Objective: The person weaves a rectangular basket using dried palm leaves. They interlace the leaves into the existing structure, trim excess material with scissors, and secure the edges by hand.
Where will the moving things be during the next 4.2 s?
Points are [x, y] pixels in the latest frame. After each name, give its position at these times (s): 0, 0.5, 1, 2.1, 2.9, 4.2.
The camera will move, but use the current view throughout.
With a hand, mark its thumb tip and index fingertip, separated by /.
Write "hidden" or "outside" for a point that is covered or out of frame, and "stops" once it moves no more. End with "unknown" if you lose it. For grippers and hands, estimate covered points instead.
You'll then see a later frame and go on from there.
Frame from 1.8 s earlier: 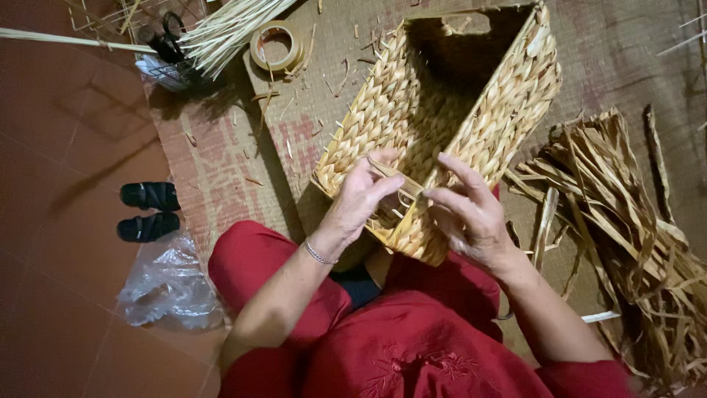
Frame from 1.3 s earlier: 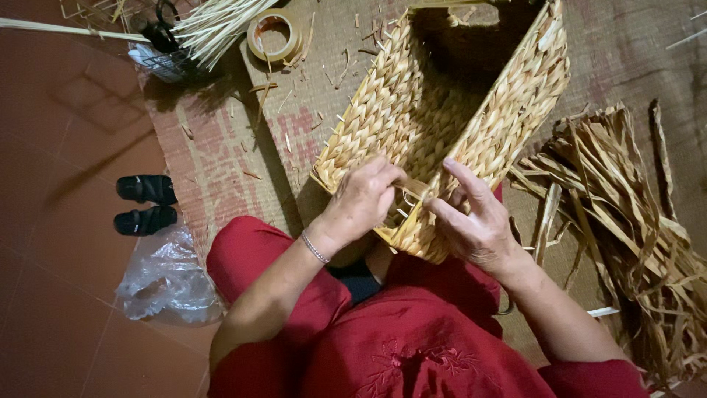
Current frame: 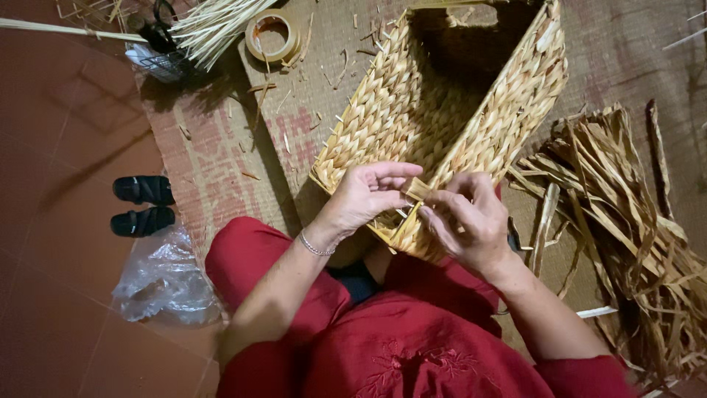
dark metal scissors: [513, 243] [513, 243] [513, 243] [513, 243] [513, 243] [515, 267]
short dried leaf strip: [418, 190] [425, 197] [428, 202] [430, 220] [403, 199] [396, 210]
left hand: [407, 200]/[419, 170] [424, 219]/[424, 179] [414, 208]/[413, 178] [418, 214]/[420, 196] [396, 194]/[401, 177] [410, 207]/[409, 205]
right hand: [424, 209]/[433, 195] [439, 219]/[446, 222] [450, 205]/[447, 206] [434, 245]/[454, 262] [427, 205]/[421, 178] [520, 286]/[534, 261]

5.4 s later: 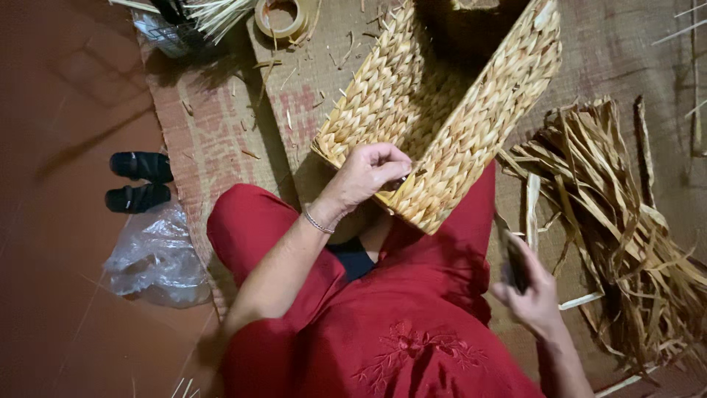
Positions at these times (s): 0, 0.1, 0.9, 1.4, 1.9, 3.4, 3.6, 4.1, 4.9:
dark metal scissors: [516, 265] [481, 242] [450, 200] [447, 213] [524, 232] [516, 251] stops
left hand: [407, 167]/[409, 169] [407, 165]/[408, 169] [404, 165]/[406, 169] [402, 166]/[405, 171] [384, 168]/[394, 159] [403, 175]/[409, 166] [406, 179]/[411, 171] [406, 180]/[410, 163] [409, 198]/[413, 169]
right hand: [493, 285]/[512, 240] [459, 272]/[488, 213] [446, 222]/[457, 180] [439, 224]/[456, 192] [515, 238]/[534, 216] [420, 185]/[433, 182] [420, 183]/[431, 180] [421, 189]/[426, 179] [435, 194]/[435, 197]

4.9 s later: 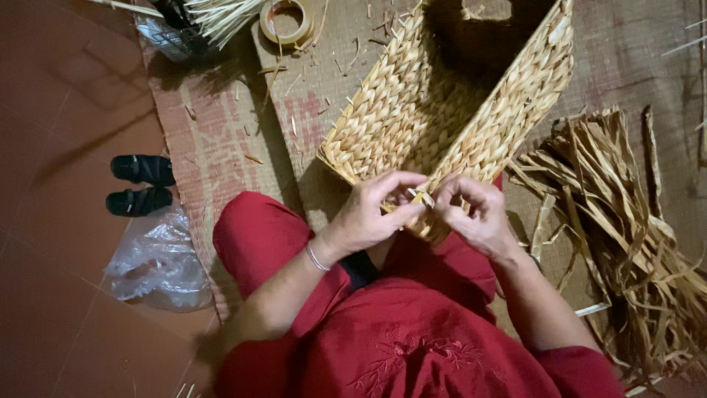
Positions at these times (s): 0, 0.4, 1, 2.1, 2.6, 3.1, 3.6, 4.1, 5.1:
rectangular woven basket: [450, 108] [452, 105] [449, 106] [451, 116] [471, 103] [444, 106] [394, 154] [408, 145] [413, 141]
dark metal scissors: [530, 261] [530, 261] [530, 261] [530, 261] [530, 261] [530, 261] [530, 261] [514, 247] [573, 227]
left hand: [417, 209]/[421, 180] [422, 200]/[423, 184] [420, 206]/[415, 193] [410, 197]/[409, 195] [447, 145]/[451, 154] [448, 183]/[477, 149] [468, 167]/[474, 142] [482, 133]/[497, 119] [482, 135]/[498, 123]
right hand: [443, 204]/[442, 207] [440, 206]/[439, 215] [432, 211]/[434, 217] [434, 248]/[485, 188] [493, 225]/[538, 151] [508, 230]/[530, 151] [501, 204]/[483, 159] [509, 258]/[524, 249] [518, 270]/[558, 218]

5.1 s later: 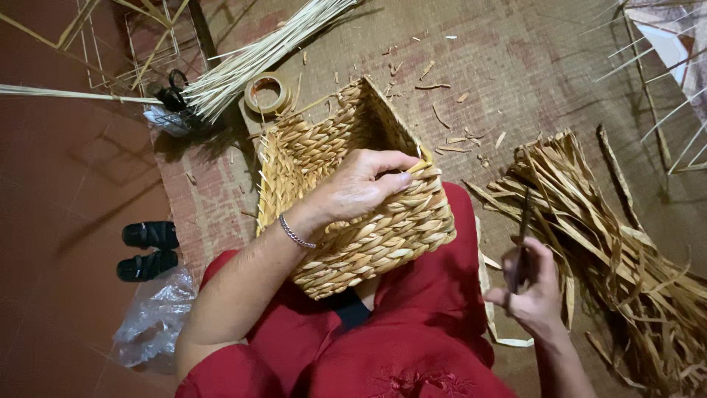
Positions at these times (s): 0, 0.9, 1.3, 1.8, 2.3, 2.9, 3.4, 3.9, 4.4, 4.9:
rectangular woven basket: [353, 190] [346, 192] [347, 193] [350, 193] [361, 177] [379, 140] [368, 154] [371, 158] [375, 143] [375, 143]
dark metal scissors: [520, 249] [452, 210] [451, 211] [524, 189] [475, 220] [480, 235] [531, 286] [548, 320] [566, 321] [566, 321]
long pale dried leaf strip: [488, 310] [488, 310] [488, 310] [488, 310] [488, 310] [488, 310] [488, 310] [488, 310] [643, 300] [575, 348]
left hand: [409, 178]/[423, 166] [399, 191]/[414, 179] [400, 191]/[415, 177] [395, 189]/[409, 174] [385, 187]/[397, 167] [389, 231]/[393, 206] [381, 215]/[382, 220] [385, 215]/[381, 217] [406, 250]/[407, 238] [461, 303]/[478, 294]
right hand: [486, 298]/[516, 242] [432, 242]/[455, 189] [430, 239]/[455, 190] [514, 210]/[516, 182] [461, 222]/[459, 196] [468, 239]/[478, 219] [524, 300]/[541, 280] [515, 303]/[526, 306] [513, 301]/[514, 305] [475, 297]/[482, 280]

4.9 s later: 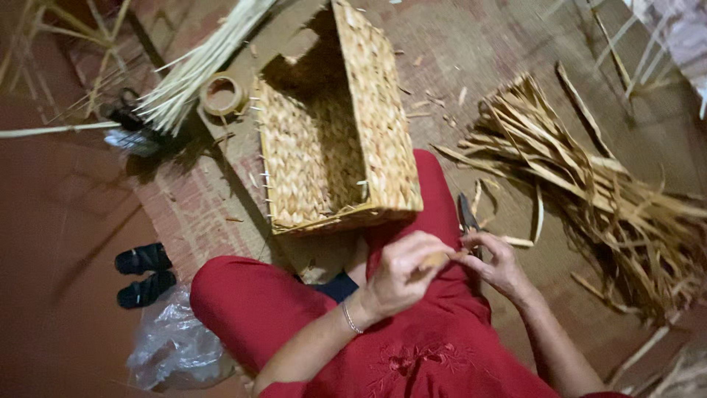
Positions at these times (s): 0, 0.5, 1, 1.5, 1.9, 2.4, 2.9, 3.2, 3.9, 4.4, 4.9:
dark metal scissors: [470, 227] [473, 224] [552, 231] stops
long pale dried leaf strip: [470, 252] [291, 356] [348, 277] [324, 283] [324, 271] [310, 252] [337, 234] [333, 245] [549, 256] [445, 205] [432, 149]
left hand: [438, 263]/[450, 251] [419, 288]/[428, 277] [285, 253]/[295, 244] [318, 272]/[316, 263] [275, 288]/[276, 276] [190, 315]/[202, 303] [169, 338]/[182, 324] [166, 350]/[176, 344] [314, 235]/[311, 224] [358, 176]/[357, 174] [358, 180]/[360, 178]
right hand: [460, 258]/[464, 241] [477, 238]/[494, 232] [532, 232]/[550, 226] [421, 279]/[404, 268] [380, 218]/[366, 224] [424, 168]/[416, 164] [463, 129]/[451, 125] [494, 110]/[487, 109] [581, 97]/[578, 92] [392, 165]/[388, 165] [377, 167]/[376, 168]

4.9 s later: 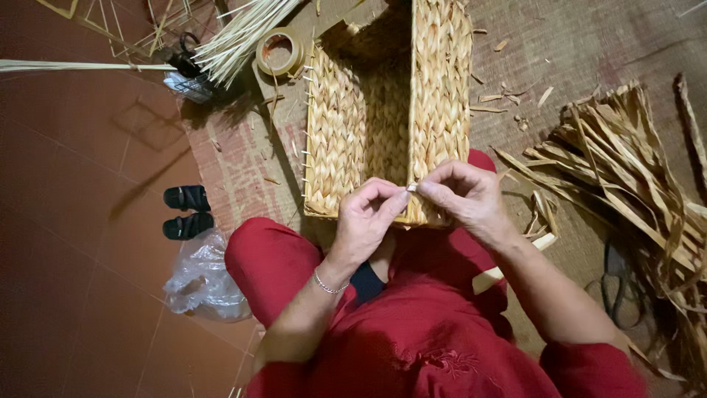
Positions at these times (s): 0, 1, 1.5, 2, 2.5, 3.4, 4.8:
long pale dried leaf strip: [519, 256] [504, 271] [501, 271] [497, 271] [498, 273] [498, 273] [413, 229]
left hand: [403, 199]/[405, 197] [402, 205]/[407, 192] [398, 203]/[402, 191] [401, 196]/[408, 187] [386, 194]/[388, 191] [406, 202]/[386, 166] [354, 177]/[364, 171]
right hand: [427, 188]/[426, 187] [421, 193]/[425, 198] [419, 193]/[425, 197] [423, 194]/[422, 196] [416, 195]/[421, 198] [422, 205]/[419, 201] [413, 192]/[411, 192]

